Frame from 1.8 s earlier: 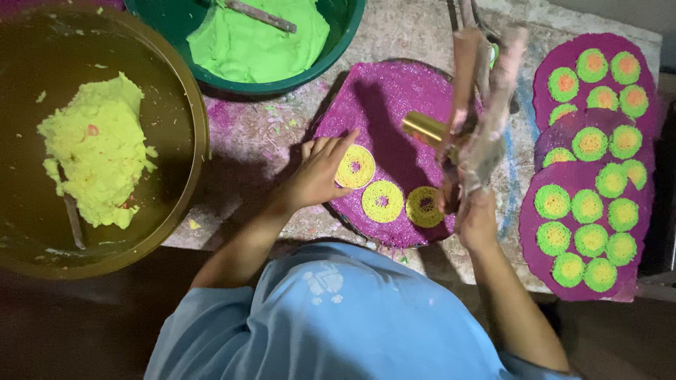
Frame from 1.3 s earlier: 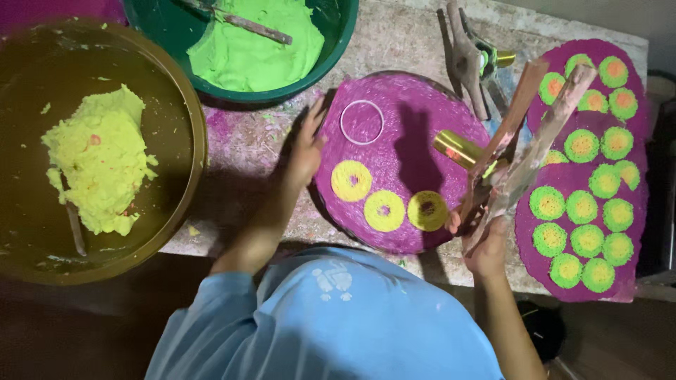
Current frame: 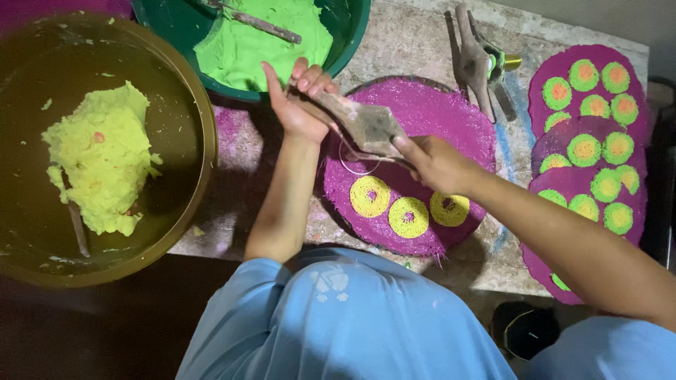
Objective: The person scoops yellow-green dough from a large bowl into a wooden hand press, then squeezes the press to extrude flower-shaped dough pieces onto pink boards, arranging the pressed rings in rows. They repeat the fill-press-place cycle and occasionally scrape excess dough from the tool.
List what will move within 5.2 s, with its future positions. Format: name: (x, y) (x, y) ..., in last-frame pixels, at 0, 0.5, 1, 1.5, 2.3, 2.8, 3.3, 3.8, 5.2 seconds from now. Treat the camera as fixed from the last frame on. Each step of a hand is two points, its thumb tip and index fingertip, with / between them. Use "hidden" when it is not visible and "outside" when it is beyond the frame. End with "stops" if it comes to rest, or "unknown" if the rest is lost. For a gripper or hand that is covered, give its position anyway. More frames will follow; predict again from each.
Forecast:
wooden press half with brass barrel: (359, 142) (373, 135) (393, 146) (469, 132) (443, 176) outside (65, 204) outside outside
wooden press half with white plunger: (370, 127) (384, 121) (407, 134) (494, 132) (471, 172) (280, 379) (99, 201) outside (13, 108)
thin white guide ring: (359, 154) (359, 154) (359, 154) (366, 151) (387, 110) stops
flat wooden spatula: (78, 228) (78, 228) (78, 228) (78, 228) (78, 228) (78, 228) (84, 222) (90, 217) (48, 190)
left hand: (257, 63)/(293, 81) (285, 56)/(313, 75) (310, 70)/(333, 87) (373, 171)/(360, 122) (418, 193)/(440, 180) (267, 346)/(285, 329) (57, 220)/(92, 200) outside (36, 188)/outside
right hand: (399, 139)/(410, 173) (409, 134)/(412, 141) (434, 145)/(438, 159) (510, 172)/(471, 186) (485, 233)/(489, 220) (313, 367)/(336, 321) (146, 175)/(134, 165) (94, 230)/(106, 204) (80, 190)/(88, 188)

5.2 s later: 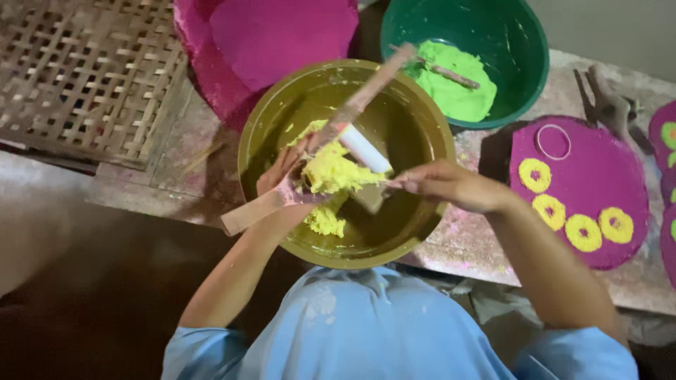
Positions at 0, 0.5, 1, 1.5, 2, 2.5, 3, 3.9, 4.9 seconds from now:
wooden press half with brass barrel: (290, 190) (310, 188) (285, 169) (296, 154) (289, 181) (286, 178) (260, 153) (390, 216) (652, 199)
wooden press half with white plunger: (340, 125) (359, 145) (310, 102) (319, 96) (349, 145) (336, 129) (282, 84) (488, 162) outside
round pink mesh board: (578, 193) (578, 193) (578, 193) (578, 193) (578, 193) (578, 193) (578, 193) (578, 193) (562, 190)
flat wooden spatula: (375, 185) (358, 193) (342, 202) (362, 187) (338, 191) (339, 181) (326, 179) hidden (317, 218)
left hand: (326, 187)/(313, 139) (325, 192)/(329, 164) (319, 162)/(306, 125) (318, 155)/(307, 122) (312, 188)/(319, 160) (308, 186)/(310, 152) (295, 145)/(294, 122) (395, 237)/(401, 210) (565, 158)/(554, 127)
right hand: (403, 185)/(383, 187) (396, 216)/(375, 195) (369, 219)/(357, 194) (376, 201)/(367, 184) (378, 207)/(363, 190) (375, 199)/(372, 188) (352, 200)/(339, 183) (526, 141)/(474, 110) outside/(638, 236)

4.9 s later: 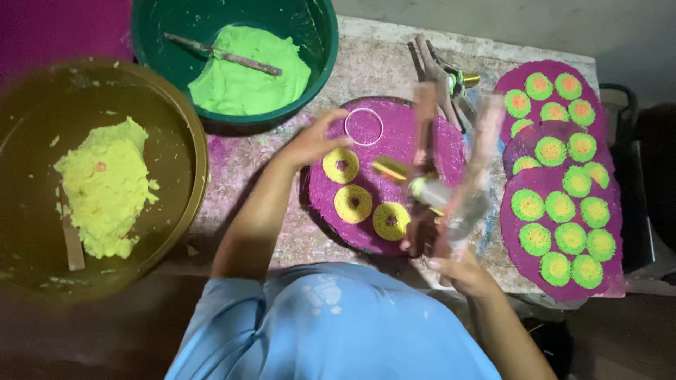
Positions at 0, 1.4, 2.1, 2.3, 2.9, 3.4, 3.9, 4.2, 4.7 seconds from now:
wooden press half with brass barrel: (419, 182) (340, 209) (332, 168) (336, 173) (324, 162) (437, 170) (493, 196) (494, 215) (408, 184)
wooden press half with white plunger: (465, 201) (384, 191) (360, 156) (366, 159) (350, 156) (474, 172) (537, 206) (536, 233) (433, 173)
thin white guide ring: (363, 127) (363, 127) (363, 127) (363, 127) (363, 127) (338, 179) (376, 172) (388, 182) (384, 184)
left hand: (356, 143)/(351, 111) (278, 122)/(328, 98) (270, 97)/(282, 98) (278, 111)/(294, 109) (265, 94)/(282, 102) (337, 199)/(343, 144) (365, 195)/(380, 141) (391, 195)/(399, 150) (355, 97)/(377, 114)
right hand: (433, 267)/(419, 222) (414, 221)/(383, 246) (388, 173)/(389, 201) (392, 178)/(396, 211) (375, 179)/(385, 207) (484, 201)/(454, 206) (547, 246)/(493, 228) (543, 270)/(487, 254) (457, 190)/(451, 231)

